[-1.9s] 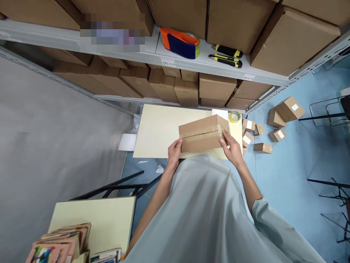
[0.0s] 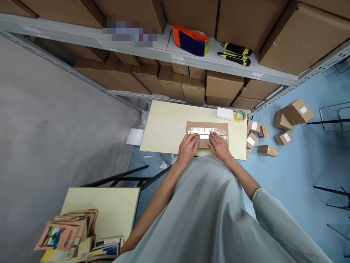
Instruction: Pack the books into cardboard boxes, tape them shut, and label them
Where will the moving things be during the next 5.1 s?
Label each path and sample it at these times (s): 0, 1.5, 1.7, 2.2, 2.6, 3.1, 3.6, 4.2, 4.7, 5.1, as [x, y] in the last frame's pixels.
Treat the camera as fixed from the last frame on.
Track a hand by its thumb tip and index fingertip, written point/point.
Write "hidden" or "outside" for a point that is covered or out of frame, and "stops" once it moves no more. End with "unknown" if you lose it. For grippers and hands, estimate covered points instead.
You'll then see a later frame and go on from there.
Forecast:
left hand: [198, 140]/[203, 135] [200, 134]/[199, 128] [201, 135]/[201, 130] [204, 140]/[207, 137] [204, 138]/[206, 138] [203, 136]/[205, 137] [202, 135]/[205, 135] [193, 127]/[194, 123] [198, 127]/[199, 126] [199, 127]/[200, 133]

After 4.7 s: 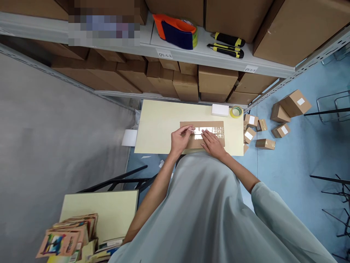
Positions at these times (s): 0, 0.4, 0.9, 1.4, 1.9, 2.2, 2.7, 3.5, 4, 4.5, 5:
taped cardboard box: [202, 134] [202, 135] [202, 135] [203, 135] [202, 135] [202, 135] [201, 135] [199, 130] [211, 130] stops
left hand: [191, 127]/[193, 126] [192, 127]/[195, 133] [202, 142]/[202, 129] [201, 141]/[197, 127] [198, 146]/[194, 132] [205, 148]/[202, 134] [185, 138]/[182, 130] [199, 144]/[196, 128] [209, 142]/[205, 125] [210, 142]/[205, 126] [198, 135]/[193, 125]
right hand: [201, 144]/[199, 134] [202, 144]/[199, 134] [202, 144]/[201, 131] [206, 139]/[207, 126] [208, 144]/[209, 132] [205, 146]/[202, 135] [215, 140]/[221, 129] [215, 134]/[220, 121] [216, 138]/[221, 124] [215, 140]/[220, 125] [217, 138]/[224, 126]

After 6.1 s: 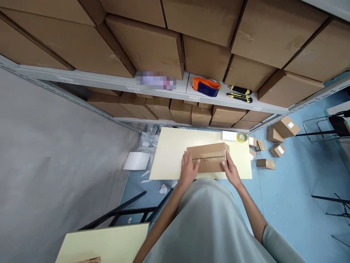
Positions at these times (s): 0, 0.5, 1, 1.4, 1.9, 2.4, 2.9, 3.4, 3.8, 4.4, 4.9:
left hand: [200, 161]/[193, 153] [191, 156]/[189, 150] [200, 164]/[201, 154] [202, 166]/[204, 157] [192, 162]/[189, 151] unknown
right hand: [224, 162]/[226, 152] [226, 159]/[228, 151] [207, 163]/[207, 152] [206, 164]/[206, 153] [216, 162]/[217, 152] [223, 147]/[221, 148] [224, 160]/[224, 154] [211, 161]/[211, 152] [210, 153]/[209, 145] [224, 146]/[225, 149] [226, 159]/[226, 157]

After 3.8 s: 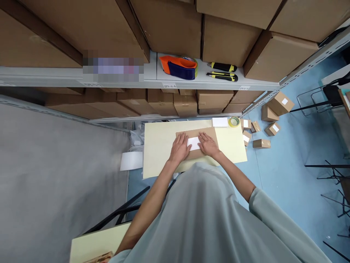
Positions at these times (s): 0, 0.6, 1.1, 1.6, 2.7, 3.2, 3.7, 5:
taped cardboard box: [197, 143] [197, 146] [198, 144] [198, 144] [200, 145] [256, 144] [278, 141] hidden
left hand: [189, 145]/[188, 137] [179, 138]/[174, 134] [179, 152]/[177, 148] [197, 155]/[199, 144] [188, 145]/[182, 138] [249, 140]/[242, 132] [270, 131]/[271, 128] [173, 217]/[175, 214]
right hand: [199, 143]/[198, 135] [213, 134]/[215, 136] [216, 147]/[217, 144] [198, 153]/[197, 144] [217, 153]/[220, 147] [268, 155]/[265, 153] [283, 154]/[279, 155] [192, 190]/[186, 180]

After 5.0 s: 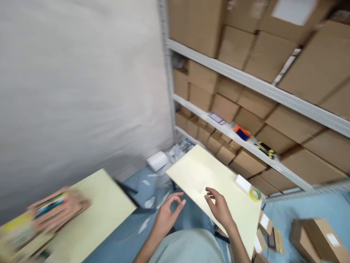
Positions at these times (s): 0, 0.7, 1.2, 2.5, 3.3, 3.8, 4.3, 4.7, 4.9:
left hand: [184, 199]/[179, 205] outside outside unknown
right hand: [206, 193]/[204, 188] [78, 225]/[80, 221] outside unknown

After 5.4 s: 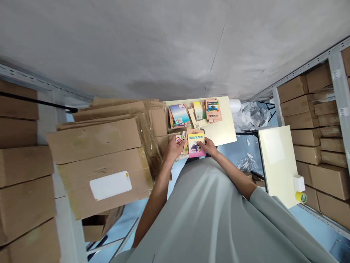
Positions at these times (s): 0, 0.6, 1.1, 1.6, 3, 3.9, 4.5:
small books with pink and yellow cover: [196, 145] [207, 145] [223, 135] [223, 132] [223, 133] [223, 133] hidden
small book with dotted cover: [180, 141] [196, 147] [217, 138] [218, 139] hidden hidden hidden
tan book with colorful leaf design: [174, 138] [174, 138] [174, 138] [182, 143] [244, 157] [288, 165] [288, 157]
left hand: [185, 140]/[182, 138] [197, 142]/[195, 142] [221, 136]/[217, 135] [188, 134]/[182, 125] [257, 154]/[249, 152] [306, 167]/[296, 165] [309, 155]/[299, 153]
right hand: [195, 142]/[197, 141] [207, 142]/[208, 141] [225, 134]/[225, 134] [220, 132]/[219, 129] [270, 165]/[267, 167] [305, 175]/[295, 171] [310, 164]/[302, 165]

